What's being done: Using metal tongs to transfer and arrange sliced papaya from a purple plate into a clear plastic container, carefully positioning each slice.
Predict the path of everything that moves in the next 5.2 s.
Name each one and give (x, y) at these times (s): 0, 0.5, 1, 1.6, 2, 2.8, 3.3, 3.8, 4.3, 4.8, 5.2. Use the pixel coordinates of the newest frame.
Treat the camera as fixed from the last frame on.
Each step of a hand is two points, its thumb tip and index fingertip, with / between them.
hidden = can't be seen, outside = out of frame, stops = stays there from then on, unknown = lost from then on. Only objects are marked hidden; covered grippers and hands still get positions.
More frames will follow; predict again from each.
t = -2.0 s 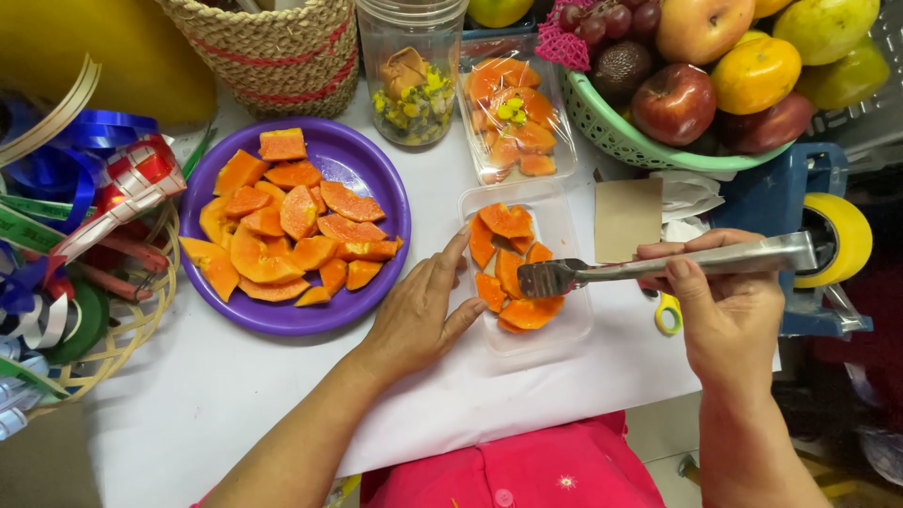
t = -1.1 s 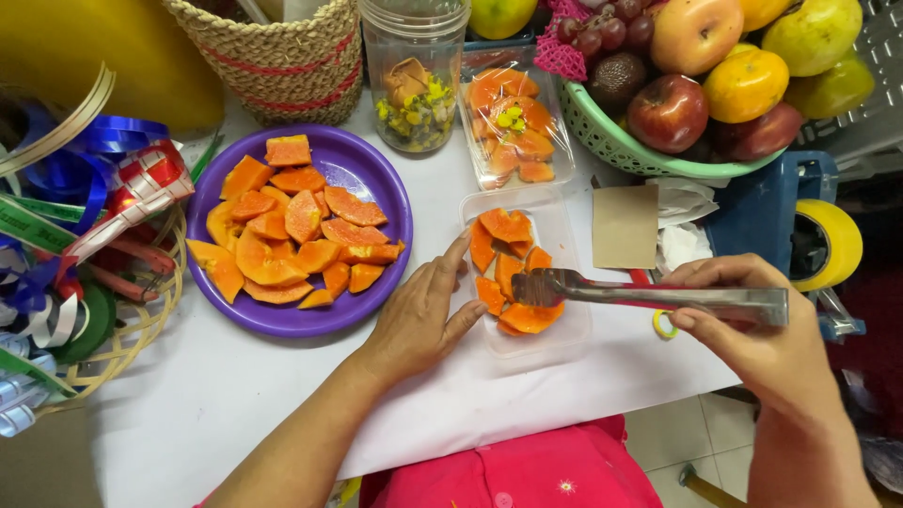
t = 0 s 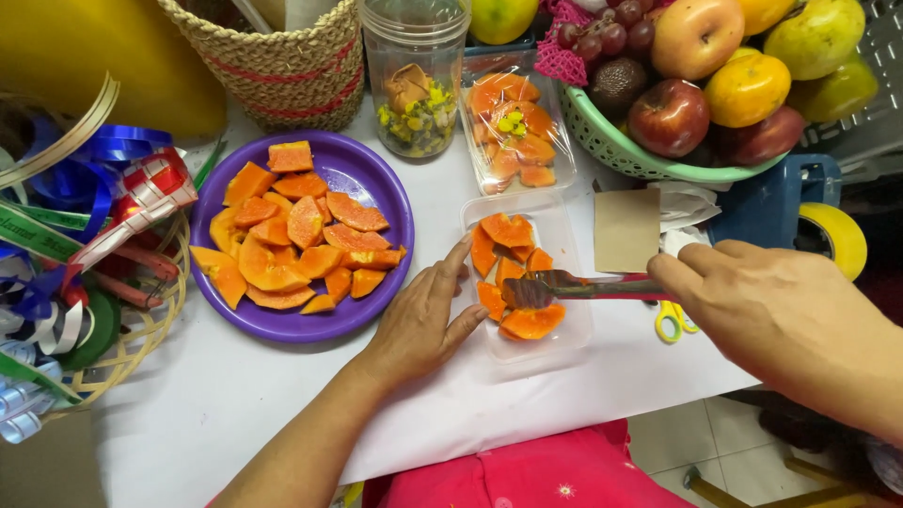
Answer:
metal tongs: (621, 288) (609, 288) (607, 290) (581, 237) (453, 200) (661, 240) (615, 293) (594, 307) (598, 300) (600, 292) (635, 270)
broad papaya slice: (509, 275) (512, 282) (509, 278) (479, 214) (352, 209) (343, 212) stops
right hand: (722, 301)/(689, 295) (654, 309)/(663, 294) (658, 303)/(645, 286) (645, 248)/(627, 236) (494, 193)/(489, 182) (744, 250)/(728, 211) (648, 305)/(652, 277) (628, 294)/(637, 325) (629, 297)/(653, 319) (619, 300)/(651, 309) (679, 281)/(681, 307)

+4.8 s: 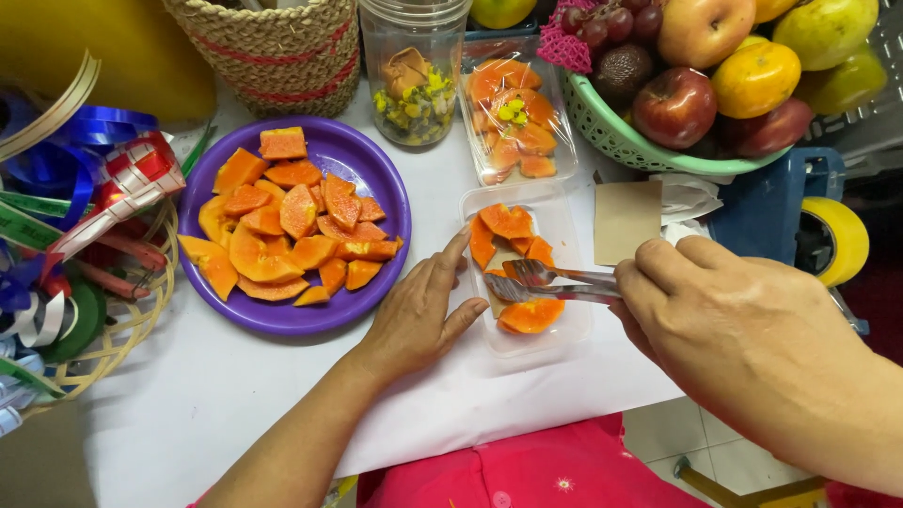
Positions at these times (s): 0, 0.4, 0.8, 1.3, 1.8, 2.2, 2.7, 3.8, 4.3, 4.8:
metal tongs: (607, 286) (644, 264) (627, 284) (638, 280) (609, 289) (601, 286) (581, 278) (622, 219) (575, 227) (559, 235)
small oval papaya slice: (539, 254) (539, 262) (535, 263) (532, 275) stops
right hand: (626, 295)/(659, 304) (689, 275)/(690, 303) (652, 292)/(650, 335) (698, 284)/(678, 306) (643, 291)/(667, 312) (647, 284)/(652, 304) (634, 285)/(621, 306) (691, 231)/(637, 205) (596, 230)/(563, 226) (579, 247)/(547, 241)

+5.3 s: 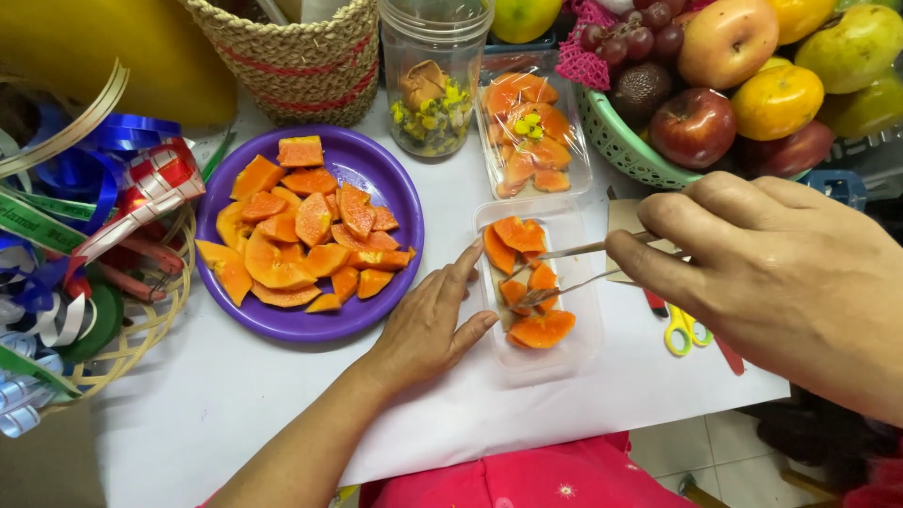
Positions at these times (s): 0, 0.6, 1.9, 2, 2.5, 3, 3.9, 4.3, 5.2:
metal tongs: (635, 255) (644, 259) (643, 202) (642, 204) (651, 222) (651, 205) (567, 210) (496, 189) (465, 204)
right hand: (683, 249)/(631, 239) (690, 274)/(633, 250) (679, 216)/(676, 183) (677, 215)/(682, 185) (674, 240)/(679, 206) (681, 219)/(663, 186) (633, 224)/(624, 196) (549, 188)/(545, 186) (506, 205)/(504, 202)

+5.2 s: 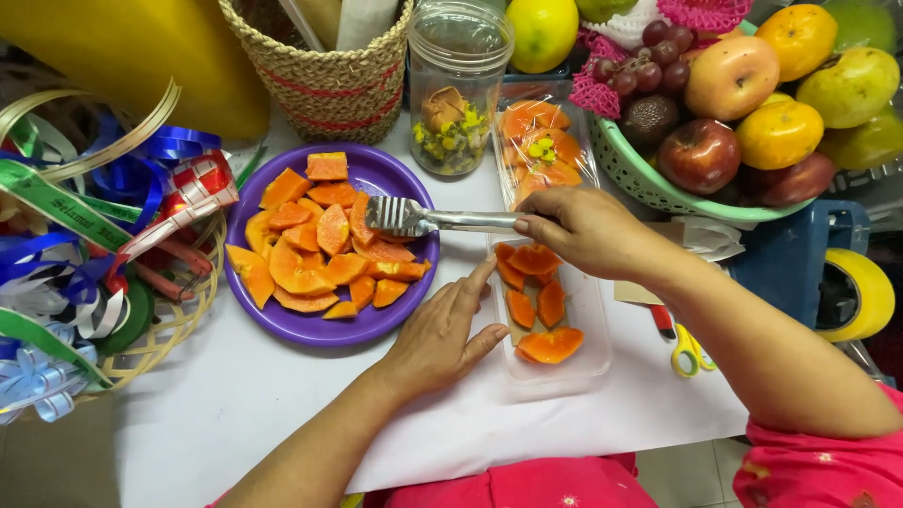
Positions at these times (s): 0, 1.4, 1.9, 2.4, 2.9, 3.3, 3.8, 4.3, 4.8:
metal tongs: (480, 220) (571, 232) (656, 284) (644, 268) (653, 260) (676, 264) (659, 292) (660, 314) (666, 303)
broad papaya slice: (364, 217) (440, 228) (537, 309) (537, 305) (546, 307) stops
right hand: (519, 223)/(516, 220) (622, 236)/(604, 227) (724, 273)/(698, 264) (707, 258)/(688, 246) (716, 249)/(700, 235) (749, 259)/(733, 235) (696, 307)/(717, 281) (676, 334)/(719, 327) (705, 313)/(698, 297)

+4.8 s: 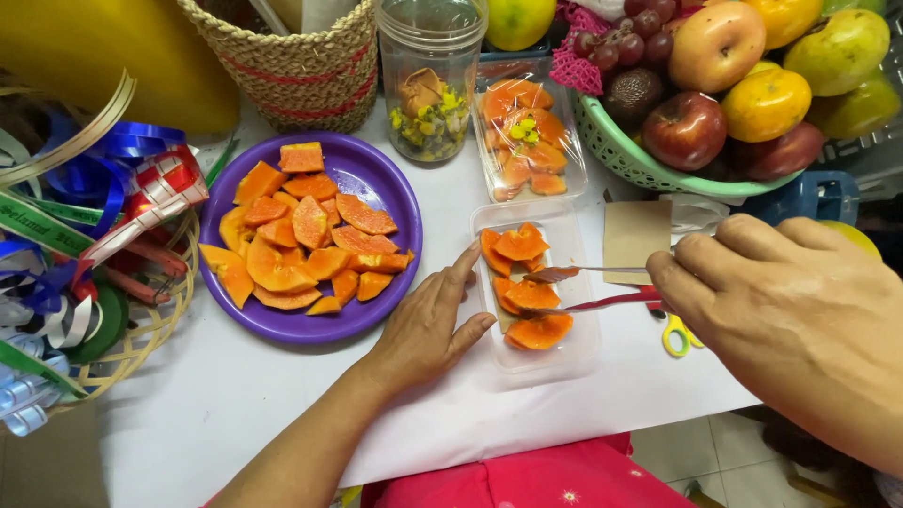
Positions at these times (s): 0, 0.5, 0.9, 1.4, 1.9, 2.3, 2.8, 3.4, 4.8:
metal tongs: (649, 284) (640, 259) (641, 245) (627, 244) (658, 254) (665, 296) (655, 298) (689, 309) (650, 317)
right hand: (688, 292)/(681, 276) (683, 264)/(655, 233) (696, 252)/(656, 218) (665, 222)/(633, 211) (682, 253)/(680, 214) (737, 301)/(704, 277) (732, 301)/(707, 291) (750, 338)/(710, 296) (684, 335)/(650, 311)

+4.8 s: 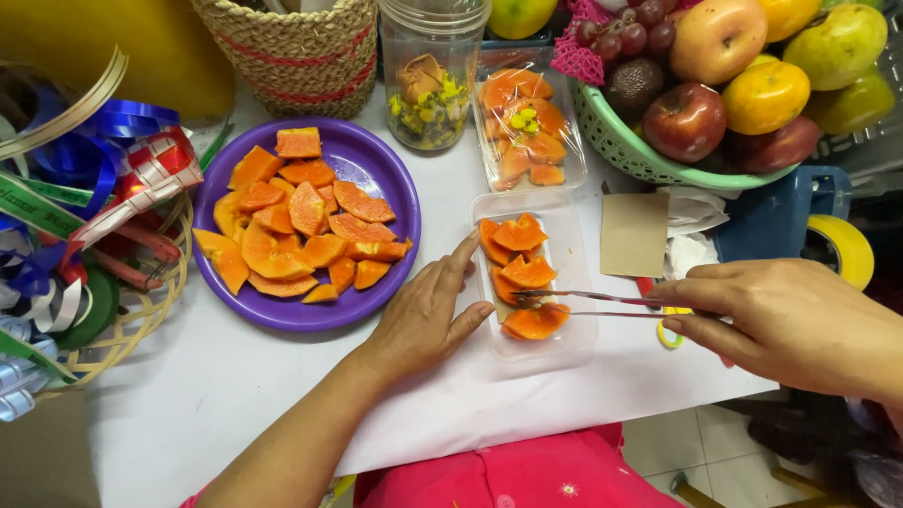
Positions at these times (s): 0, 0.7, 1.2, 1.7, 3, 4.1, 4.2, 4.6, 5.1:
metal tongs: (646, 306) (664, 302) (643, 271) (633, 278) (666, 259) (672, 330) (669, 330) (669, 329) (656, 324)
right hand: (680, 324)/(647, 301) (713, 320)/(676, 286) (685, 293)/(653, 268) (675, 294)/(642, 272) (701, 273)/(676, 243) (711, 342)/(687, 322) (709, 341)/(686, 322) (715, 343)/(674, 309) (699, 336)/(667, 314)

